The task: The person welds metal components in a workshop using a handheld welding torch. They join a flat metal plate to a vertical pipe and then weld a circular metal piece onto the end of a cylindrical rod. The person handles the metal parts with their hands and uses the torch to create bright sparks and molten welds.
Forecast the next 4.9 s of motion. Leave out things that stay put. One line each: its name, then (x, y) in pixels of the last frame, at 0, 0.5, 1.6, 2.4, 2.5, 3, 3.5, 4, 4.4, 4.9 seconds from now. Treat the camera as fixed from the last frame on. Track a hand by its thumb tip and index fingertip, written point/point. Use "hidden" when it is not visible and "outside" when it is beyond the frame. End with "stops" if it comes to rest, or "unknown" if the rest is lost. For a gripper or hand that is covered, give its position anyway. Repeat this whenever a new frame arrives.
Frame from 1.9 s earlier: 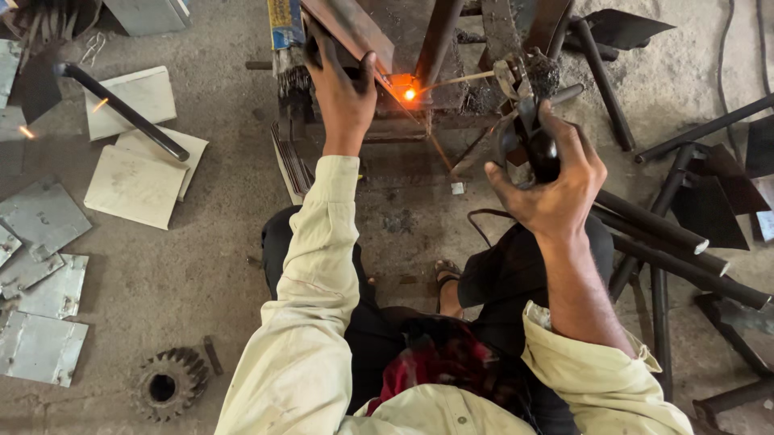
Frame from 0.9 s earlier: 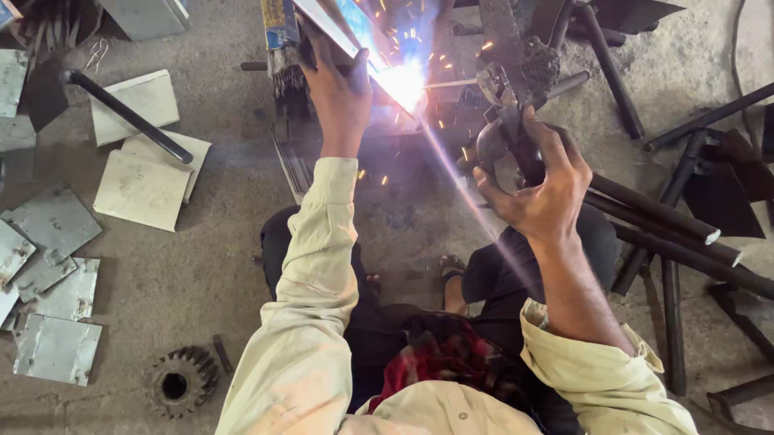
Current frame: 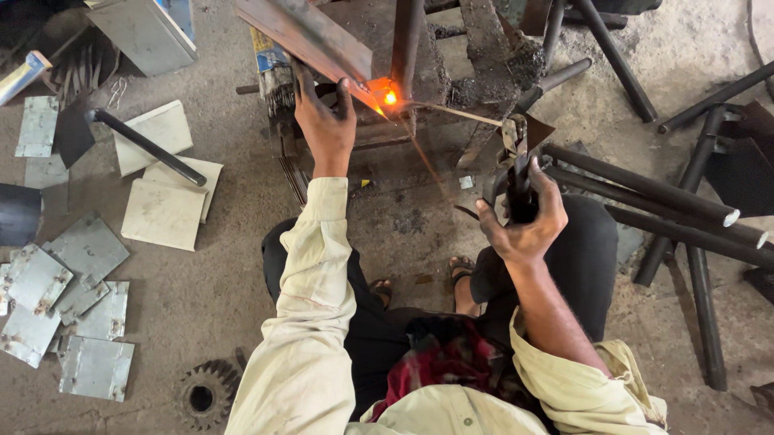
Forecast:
welding electrode holder with rod: (520, 175) (518, 178) (522, 166) (525, 170) (527, 169) (525, 166) (526, 164) (536, 167) (523, 169) (522, 168)
right hand: (485, 200)/(530, 163) (482, 200)/(532, 163) (488, 192)/(530, 160) (494, 192)/(534, 155) (496, 192)/(535, 154) (496, 189)/(530, 159) (494, 186)/(530, 155) (503, 189)/(546, 161) (493, 191)/(533, 156) (490, 192)/(528, 157)

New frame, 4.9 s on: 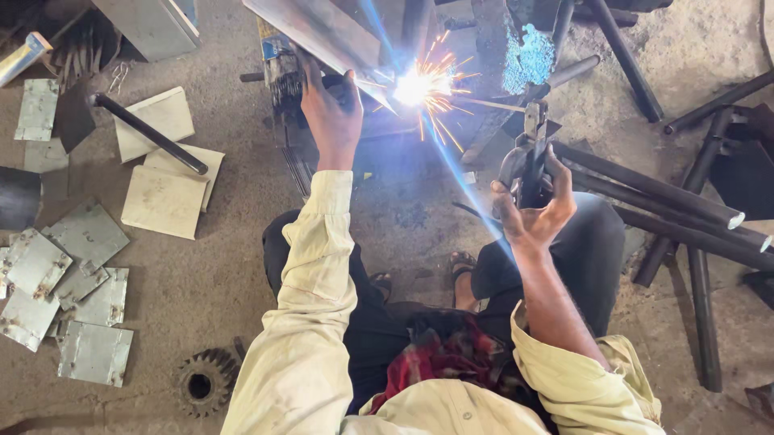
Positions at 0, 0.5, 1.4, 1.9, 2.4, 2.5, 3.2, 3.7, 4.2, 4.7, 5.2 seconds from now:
welding electrode holder with rod: (532, 161) (536, 161) (541, 161) (527, 161) (522, 162) (523, 162) (521, 163) (519, 165) (517, 165) (511, 165) (545, 165)
right hand: (498, 185)/(538, 149) (503, 181)/(547, 152) (504, 177)/(551, 153) (488, 179)/(541, 146) (485, 180)/(534, 148) (483, 172)/(527, 150) (484, 181)/(527, 158) (479, 182)/(527, 156) (477, 183)/(527, 154) (485, 164)/(522, 155) (510, 175)/(553, 161)

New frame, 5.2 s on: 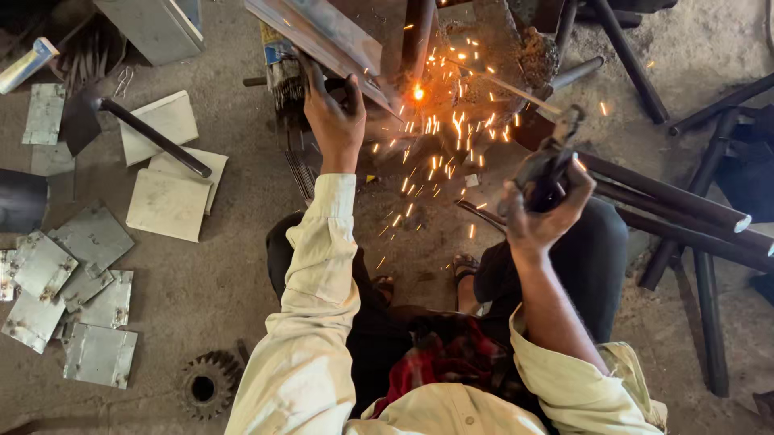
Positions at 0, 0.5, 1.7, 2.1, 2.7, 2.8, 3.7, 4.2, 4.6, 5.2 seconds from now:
welding electrode holder with rod: (548, 167) (530, 176) (564, 173) (582, 172) (548, 190) (532, 185) (408, 127) (406, 129) (382, 134) (382, 128)
metal pipe with flat blade plate: (414, 53) (408, 52) (393, 24) (376, 38) (342, 60) (366, 98) (391, 141) (395, 138) (392, 141) (404, 147)
left hand: (352, 71)/(299, 42) (344, 62)/(309, 47) (368, 2)/outside outside (362, 75)/(347, 49) (373, 102)/(363, 83) (433, 230)/(450, 213) (434, 226)/(454, 217) (432, 231)/(450, 221) (438, 228)/(455, 222)
right hand: (513, 177)/(556, 162) (492, 194)/(550, 167) (523, 184)/(587, 166) (546, 176)/(605, 167) (508, 203)/(571, 176) (493, 198)/(552, 168) (408, 163)/(409, 112) (404, 164)/(400, 121) (388, 162)/(365, 116) (390, 155)/(375, 113)

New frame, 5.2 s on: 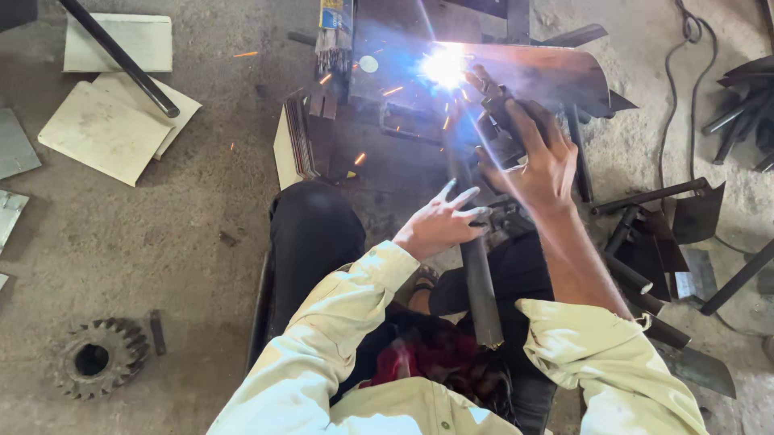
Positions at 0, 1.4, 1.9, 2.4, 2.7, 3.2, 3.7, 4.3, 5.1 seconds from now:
welding electrode holder with rod: (499, 118) (512, 124) (512, 126) (519, 121) (515, 118) (511, 131) (511, 131) (517, 131) (616, 236)
metal pipe with flat blade plate: (457, 151) (472, 157) (456, 141) (460, 141) (459, 140) (456, 142) (459, 145) (459, 147) (463, 76)
left hand: (467, 232)/(482, 230) (459, 235)/(484, 229) (464, 232)/(483, 228) (459, 236)/(482, 231) (461, 233)/(480, 232) (465, 232)/(480, 229) (465, 235)/(482, 232) (465, 237)/(481, 234) (464, 96)/(448, 64)
right hand: (485, 147)/(511, 102) (494, 135)/(516, 99) (495, 153)/(526, 108) (502, 125)/(516, 105) (499, 130)/(526, 98) (493, 155)/(528, 113) (493, 156)/(527, 116) (496, 153)/(530, 118) (597, 241)/(635, 245)

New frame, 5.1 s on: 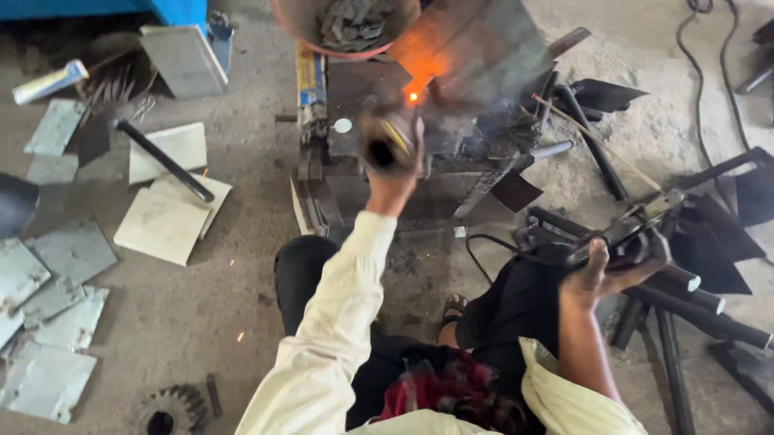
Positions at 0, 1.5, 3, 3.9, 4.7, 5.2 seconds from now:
welding electrode holder with rod: (623, 232) (590, 246) (583, 242) (579, 239) (571, 239) (570, 239)
metal pipe with flat blade plate: (402, 121) (462, 62) (458, 43) stops
small round metal disc: (342, 124) (342, 124) (336, 133) outside outside outside
left hand: (425, 132)/(399, 110) (490, 24)/outside (337, 140)/(326, 132) outside outside (593, 7)/outside
right hand: (599, 241)/(651, 238) (586, 243)/(615, 243) (573, 247)/(606, 244) (559, 244)/(596, 243) (550, 244)/(587, 241) (548, 245)/(586, 242)

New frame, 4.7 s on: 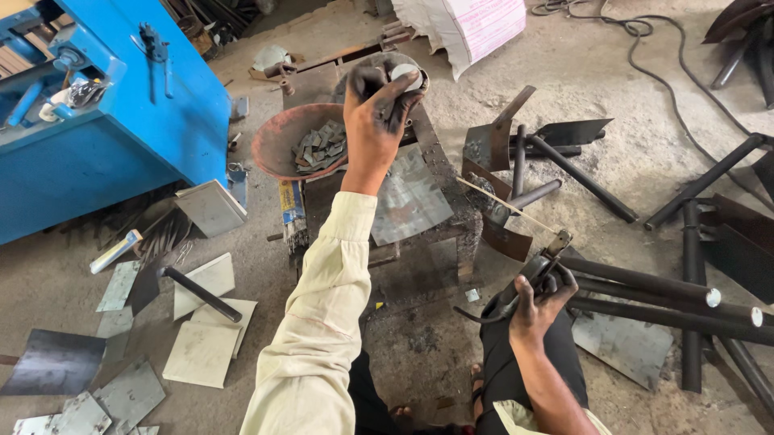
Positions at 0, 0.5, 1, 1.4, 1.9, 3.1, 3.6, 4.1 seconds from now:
welding electrode holder with rod: (538, 268) (537, 268) (537, 269) (536, 270) (539, 271) (529, 287) (529, 285) (524, 274)
small round metal disc: (406, 77) (412, 83) (417, 83) (416, 85) (413, 87) hidden hidden (444, 81)
left hand: (419, 95)/(410, 70) (425, 100)/(405, 72) (424, 97)/(384, 67) (422, 98)/(380, 64) (419, 101)/(384, 66) (262, 258)/(257, 256) (289, 258)/(280, 263) (292, 267)/(285, 266)
right hand: (520, 279)/(554, 267) (519, 280)/(554, 267) (520, 280)/(555, 269) (519, 281)/(553, 269) (521, 282)/(556, 270) (522, 292)/(558, 282) (522, 291)/(553, 279) (515, 282)/(546, 271)

